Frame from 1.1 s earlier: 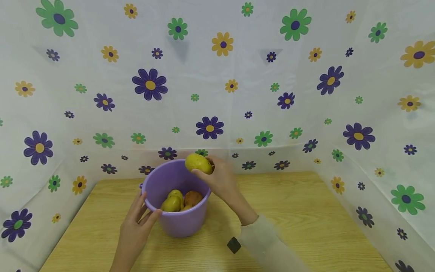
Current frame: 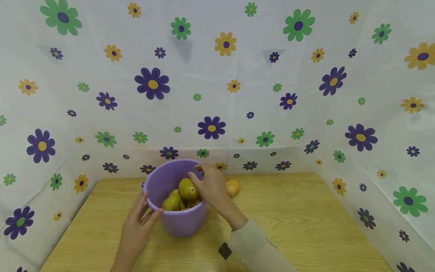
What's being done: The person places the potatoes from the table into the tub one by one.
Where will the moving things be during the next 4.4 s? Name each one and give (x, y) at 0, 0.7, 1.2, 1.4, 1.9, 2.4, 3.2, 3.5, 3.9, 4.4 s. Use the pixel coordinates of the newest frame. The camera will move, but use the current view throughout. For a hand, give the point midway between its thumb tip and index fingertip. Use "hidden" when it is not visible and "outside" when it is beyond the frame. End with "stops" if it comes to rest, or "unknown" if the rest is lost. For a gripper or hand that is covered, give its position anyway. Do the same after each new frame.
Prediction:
right hand: (194, 170) (198, 168) (208, 165) (212, 165) (225, 165) (234, 166) (236, 175) (236, 180) stops

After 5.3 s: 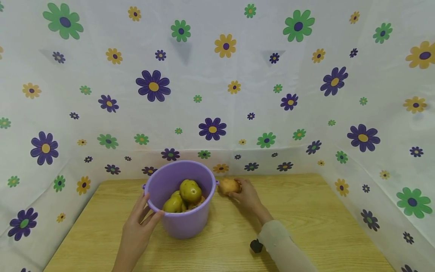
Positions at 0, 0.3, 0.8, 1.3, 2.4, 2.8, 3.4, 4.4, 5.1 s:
orange-tan potato: (229, 187) (229, 186) (228, 186) (230, 184) (232, 169) (231, 164) (229, 159) (211, 160) (184, 168)
right hand: (233, 185) (232, 184) (231, 184) (233, 182) (235, 169) (234, 162) (234, 158) (215, 159) (189, 166)

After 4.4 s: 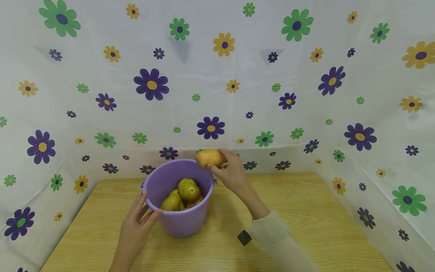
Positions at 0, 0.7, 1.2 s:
orange-tan potato: (210, 159) (183, 167) (175, 170)
right hand: (214, 157) (188, 165) (181, 168)

